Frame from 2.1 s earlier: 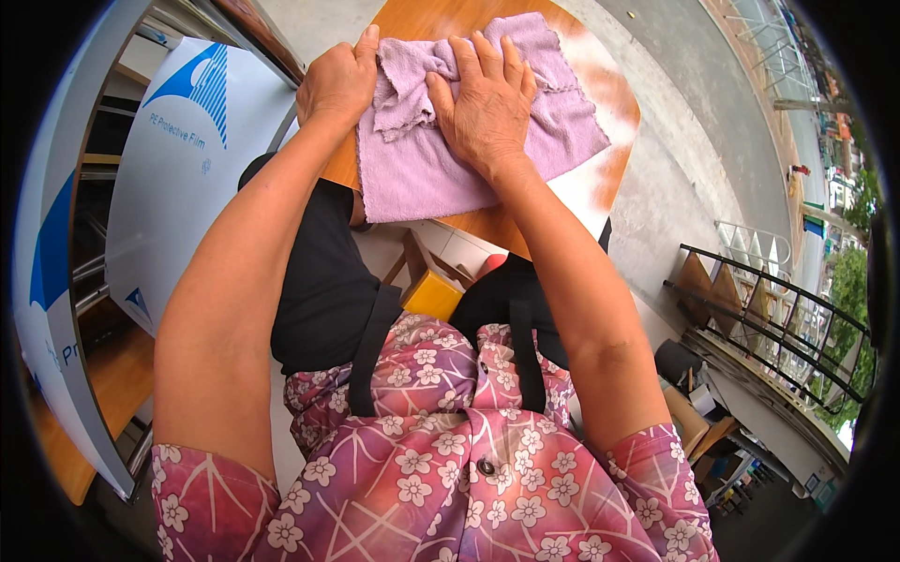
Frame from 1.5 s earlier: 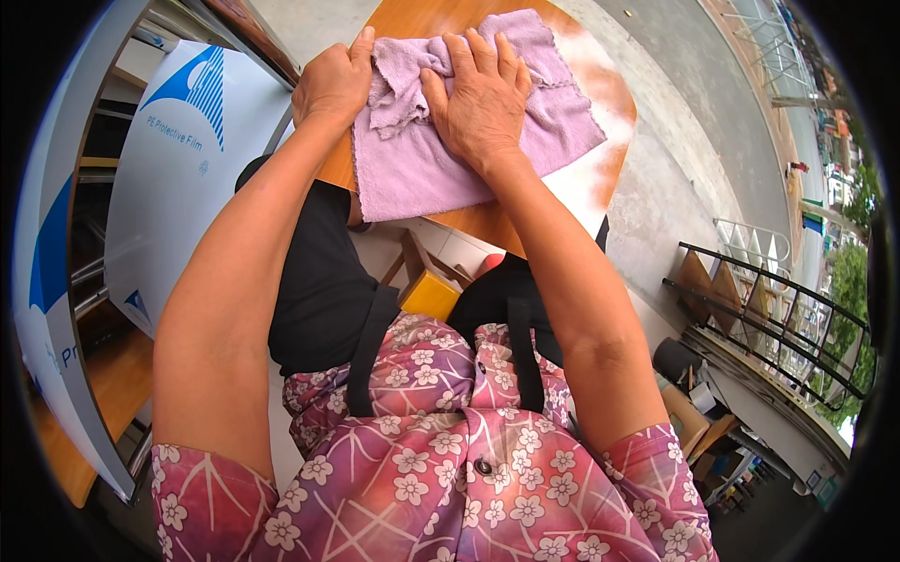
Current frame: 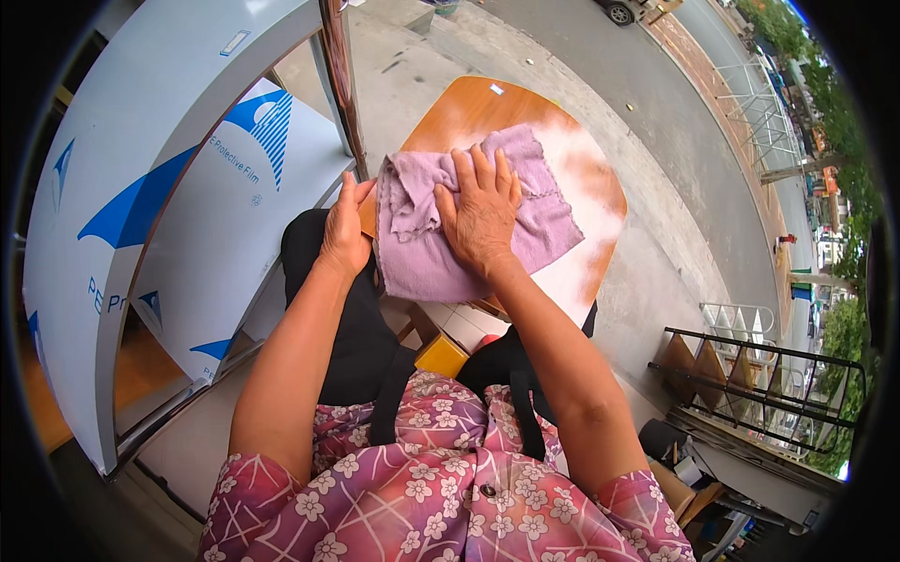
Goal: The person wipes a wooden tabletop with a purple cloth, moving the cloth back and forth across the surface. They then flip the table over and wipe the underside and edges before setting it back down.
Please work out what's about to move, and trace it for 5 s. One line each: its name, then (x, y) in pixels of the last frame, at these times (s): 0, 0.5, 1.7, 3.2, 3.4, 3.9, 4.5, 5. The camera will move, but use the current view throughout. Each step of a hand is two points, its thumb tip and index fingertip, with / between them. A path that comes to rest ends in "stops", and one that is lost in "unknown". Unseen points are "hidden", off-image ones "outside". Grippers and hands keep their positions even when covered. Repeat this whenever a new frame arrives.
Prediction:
purple cloth: (471, 218) (448, 200) (458, 217) (458, 211) (471, 210) (452, 206) (448, 187) (461, 190)
left hand: (343, 171)/(382, 177) (350, 167)/(393, 164) (335, 169)/(393, 168) (340, 166)/(392, 168) (346, 164)/(397, 167) (350, 162)/(402, 164) (356, 162)/(396, 161) (362, 165)/(399, 163)
right hand: (440, 188)/(459, 154) (403, 193)/(417, 152) (391, 221)/(412, 174) (393, 226)/(411, 177) (404, 219)/(426, 172) (412, 207)/(423, 162) (411, 171)/(425, 132) (429, 167)/(449, 132)

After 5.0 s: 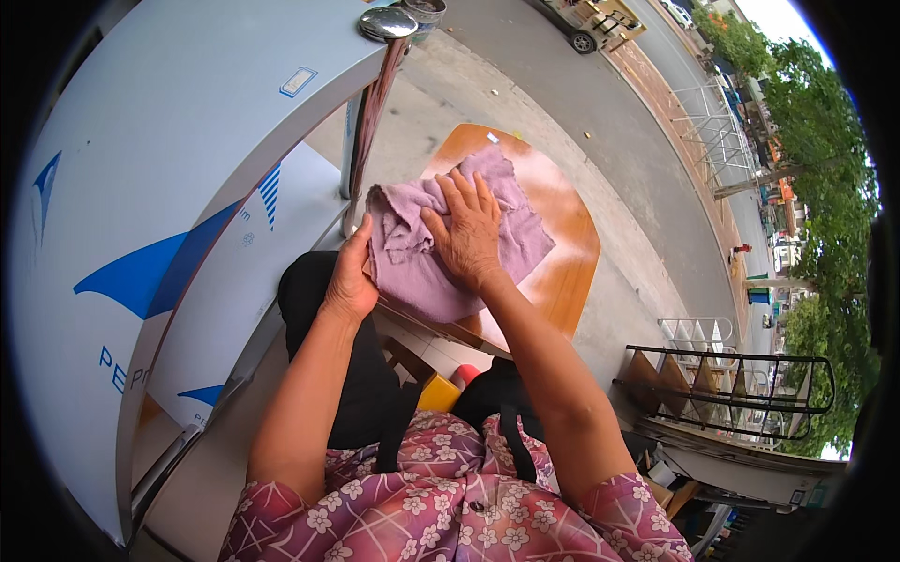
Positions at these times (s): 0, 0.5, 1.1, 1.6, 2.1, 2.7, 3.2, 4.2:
purple cloth: (454, 236) (452, 237) (460, 217) (450, 200) (443, 206) (454, 197) (451, 211) (518, 199)
left hand: (365, 211)/(396, 208) (382, 250)/(380, 245) (301, 206)/(281, 178) (298, 212)/(275, 185) (297, 213)/(275, 187) (297, 213)/(274, 186) (295, 213)/(271, 186) (296, 210)/(276, 179)
right hand: (425, 214)/(443, 180) (422, 210)/(439, 177) (432, 188)/(450, 158) (417, 170)/(437, 141) (409, 183)/(424, 150) (419, 174)/(435, 143) (420, 188)/(439, 152) (509, 172)/(532, 152)

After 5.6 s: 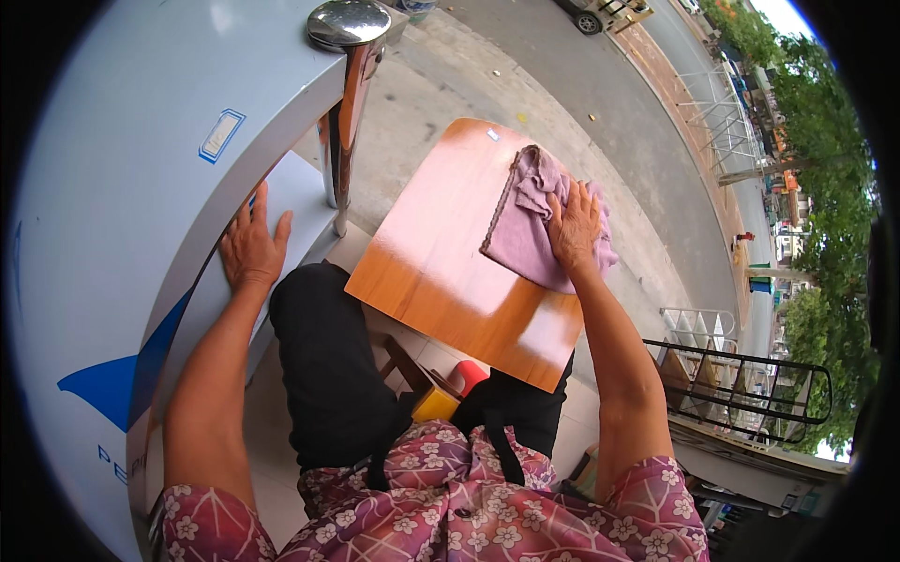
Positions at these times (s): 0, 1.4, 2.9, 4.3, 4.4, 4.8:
purple cloth: (546, 222) (548, 287) (530, 322) (532, 318) (533, 315) (538, 308)
small wooden table with shelves: (471, 253) (471, 253) (508, 262) stops
left hand: (283, 216)/(261, 183) (278, 210)/(258, 179) (378, 207)/(352, 222) (381, 214)/(353, 227) stops
right hand: (546, 198)/(569, 179) (556, 268)/(580, 246) (520, 315)/(544, 281) (537, 300)/(562, 268) (534, 304)/(558, 271) (540, 292)/(564, 262)

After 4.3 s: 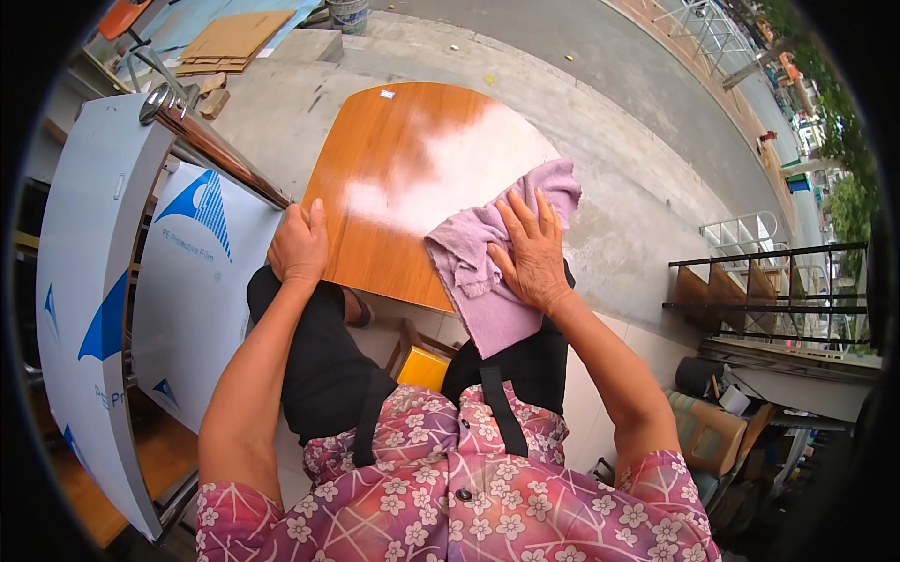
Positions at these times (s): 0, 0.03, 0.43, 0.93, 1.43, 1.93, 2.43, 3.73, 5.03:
purple cloth: (499, 253) (500, 250) (506, 241) (518, 212) (515, 209) (511, 231) (507, 247) (510, 230) (522, 187)
right hand: (499, 232)/(514, 191) (498, 237)/(510, 196) (501, 224)/(518, 185) (517, 187)/(536, 157) (515, 186)/(531, 154) (505, 211)/(518, 175) (500, 241)/(509, 199) (501, 217)/(512, 178) (541, 156)/(576, 152)

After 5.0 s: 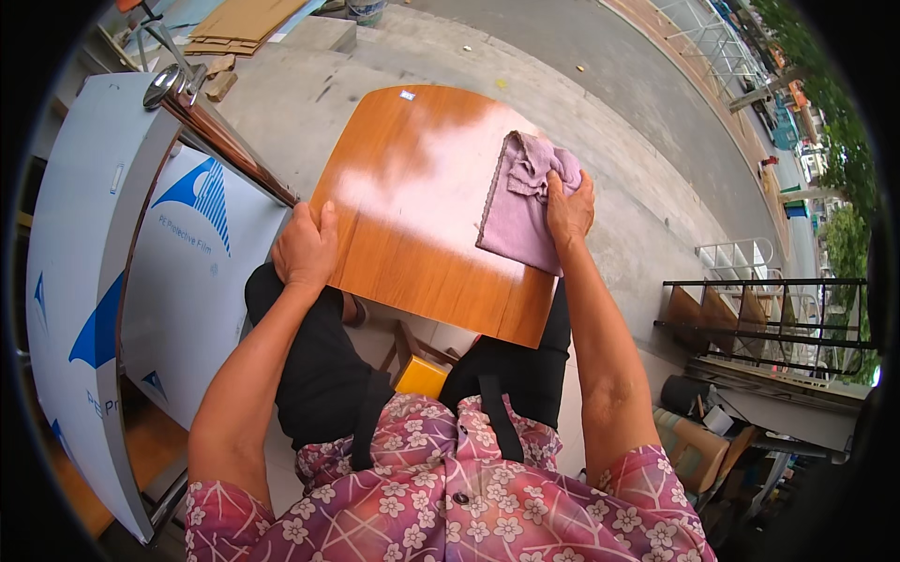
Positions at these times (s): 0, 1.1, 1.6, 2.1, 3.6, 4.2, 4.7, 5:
purple cloth: (529, 201) (535, 235) (549, 203) (553, 195) (551, 251) (559, 246) (562, 242) (551, 278)
small wooden table with shelves: (439, 211) (439, 235) (452, 198) (460, 189) (449, 244) (448, 239) (455, 223) (450, 250)
left hand: (330, 206)/(313, 218) (307, 222)/(304, 244) (317, 200)/(315, 221) (331, 195)/(326, 216) (319, 213)/(355, 219) (331, 204)/(355, 209) (343, 193)/(368, 202) (331, 208)/(357, 214)
right hand: (551, 172)/(586, 170) (570, 212)/(591, 210) (589, 181)/(603, 182) (591, 173)/(600, 183) (592, 240)/(597, 240) (614, 234)/(595, 223) (607, 230)/(595, 217) (582, 260)/(583, 254)

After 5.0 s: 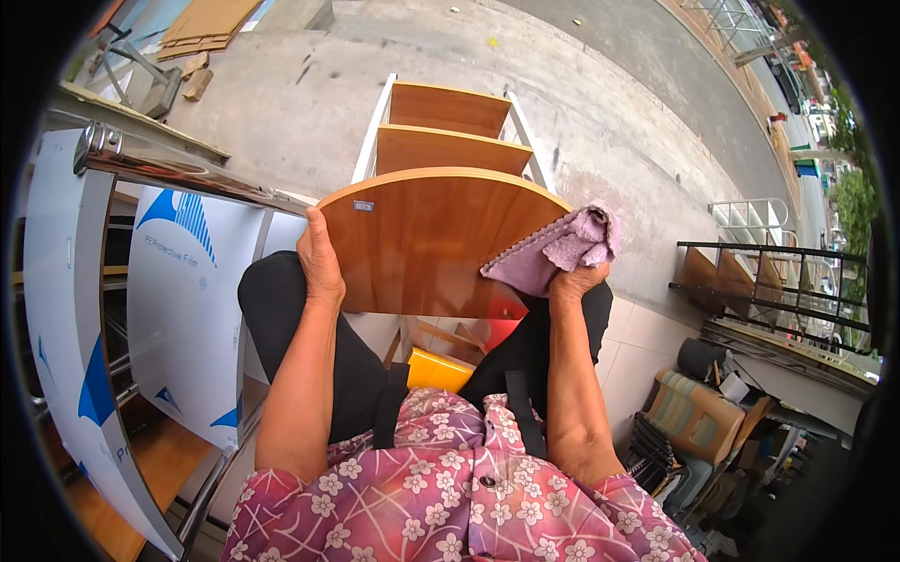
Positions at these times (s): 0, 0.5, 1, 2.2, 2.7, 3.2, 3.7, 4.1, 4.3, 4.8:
purple cloth: (557, 250) (550, 252) (555, 246) (445, 147) (435, 155) (484, 173) (497, 182) (416, 159) (473, 178) (418, 155)
small wooden table with shelves: (443, 232) (437, 237) (445, 238) (440, 209) (428, 210) stops
left hand: (307, 205)/(340, 203) (303, 203)/(351, 202) (350, 216)/(363, 207) (356, 233)/(356, 235) stops
right hand: (589, 230)/(590, 223) (582, 234)/(586, 229) (583, 229)/(589, 224) (443, 181)/(423, 177) (428, 189)/(406, 177) (471, 203)/(453, 197) (488, 205)/(469, 201) (412, 184)/(387, 177) (468, 200)/(448, 195) (420, 182)/(394, 173)

